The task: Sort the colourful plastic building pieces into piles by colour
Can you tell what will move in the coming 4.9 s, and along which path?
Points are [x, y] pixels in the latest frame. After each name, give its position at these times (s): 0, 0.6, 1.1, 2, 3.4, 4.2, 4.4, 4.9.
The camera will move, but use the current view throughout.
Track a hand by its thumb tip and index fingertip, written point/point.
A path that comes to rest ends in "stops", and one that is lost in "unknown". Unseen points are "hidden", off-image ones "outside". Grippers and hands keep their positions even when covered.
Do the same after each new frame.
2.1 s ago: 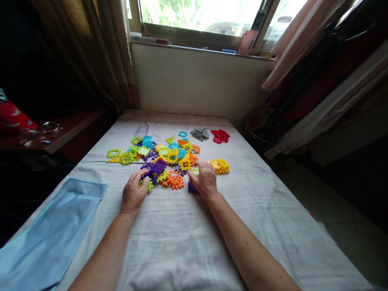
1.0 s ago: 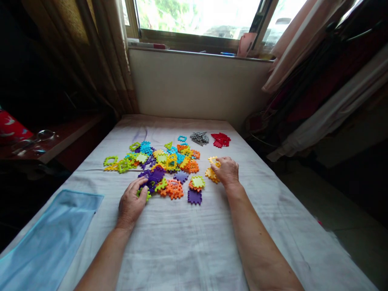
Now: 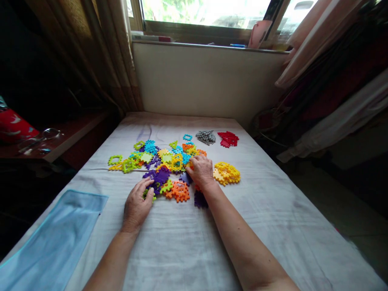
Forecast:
yellow plastic piece: [189, 165] [207, 160] [226, 167] hidden hidden hidden hidden hidden
lime green square tile: [205, 184] [205, 184] [205, 184] [205, 184] [205, 184] [205, 184] [205, 184] [187, 180]
orange square frame piece: [199, 168] [199, 168] [199, 168] [187, 176] [181, 184] [181, 184] [181, 184] [175, 183]
left hand: [151, 189]/[153, 182] [151, 189]/[154, 182] [152, 189]/[154, 182] [152, 189]/[154, 182] [152, 189]/[154, 183] [151, 189]/[153, 183] [155, 190]/[154, 182] [177, 209]/[172, 183]
right hand: [187, 167]/[189, 163] [206, 163]/[208, 153] [232, 162]/[237, 161] [196, 167]/[194, 167] [196, 163]/[196, 167] [238, 162]/[236, 164] [214, 173]/[214, 174] [184, 185]/[188, 177]

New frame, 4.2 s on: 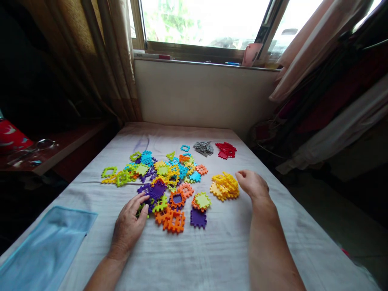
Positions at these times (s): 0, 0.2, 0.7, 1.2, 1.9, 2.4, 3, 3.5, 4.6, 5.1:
yellow square frame piece: hidden hidden hidden [172, 178] [172, 183] [226, 168] [233, 178] hidden hidden hidden
yellow square frame piece: hidden hidden hidden [158, 183] [158, 183] [158, 183] [158, 183] [158, 183] [198, 171] [223, 174]
lime green square tile: [202, 200] [202, 200] [184, 195] [180, 201] stops
orange square frame piece: [177, 199] [177, 199] [170, 198] [164, 202] stops
left hand: [145, 205]/[148, 198] [149, 206]/[149, 197] [172, 228]/[168, 199] [157, 212]/[152, 191] [153, 210]/[152, 200] [153, 209]/[152, 201] [152, 208]/[152, 201] [152, 208]/[153, 203] stops
right hand: [236, 175]/[234, 178] [211, 188]/[212, 188] [180, 201]/[185, 192] [178, 182]/[176, 178] [177, 181]/[175, 185] [231, 168]/[229, 167] [240, 179]/[237, 177] [202, 175]/[198, 174] [193, 175]/[195, 169] [220, 173]/[225, 170]

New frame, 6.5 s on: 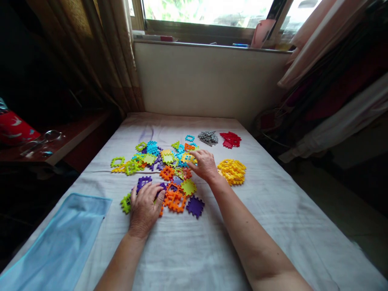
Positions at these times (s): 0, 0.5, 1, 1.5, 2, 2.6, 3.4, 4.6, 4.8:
yellow square frame piece: [189, 158] [236, 164] hidden hidden hidden hidden hidden hidden hidden
yellow plastic piece: hidden hidden hidden [196, 154] [197, 154] [205, 158] [233, 165] hidden hidden
left hand: [163, 192]/[163, 190] [163, 192]/[163, 190] [163, 193]/[163, 190] [163, 192]/[163, 190] [163, 192]/[163, 190] [163, 192]/[164, 190] [163, 193]/[163, 190] [155, 188]/[158, 185] [152, 187]/[156, 185]
right hand: [189, 162]/[189, 154] [233, 165]/[239, 159] [228, 163]/[229, 158] [199, 158]/[201, 152] [199, 158]/[198, 154] [211, 157]/[210, 155] [253, 170]/[250, 167] [162, 157]/[167, 150] [159, 155]/[165, 152]

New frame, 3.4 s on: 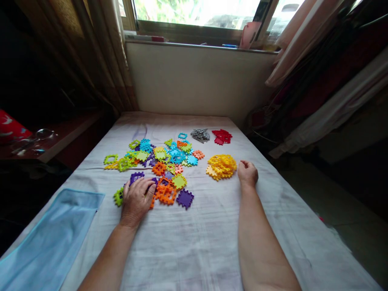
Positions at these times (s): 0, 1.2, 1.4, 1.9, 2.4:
yellow plastic piece: [159, 152] [159, 152] [154, 152] [155, 153] [161, 144]
left hand: [154, 187]/[154, 184] [145, 182]/[149, 179] stops
right hand: [241, 164]/[239, 162] [154, 154]/[159, 147] [151, 152]/[158, 149] [153, 155]/[156, 152] [156, 141]/[159, 138]

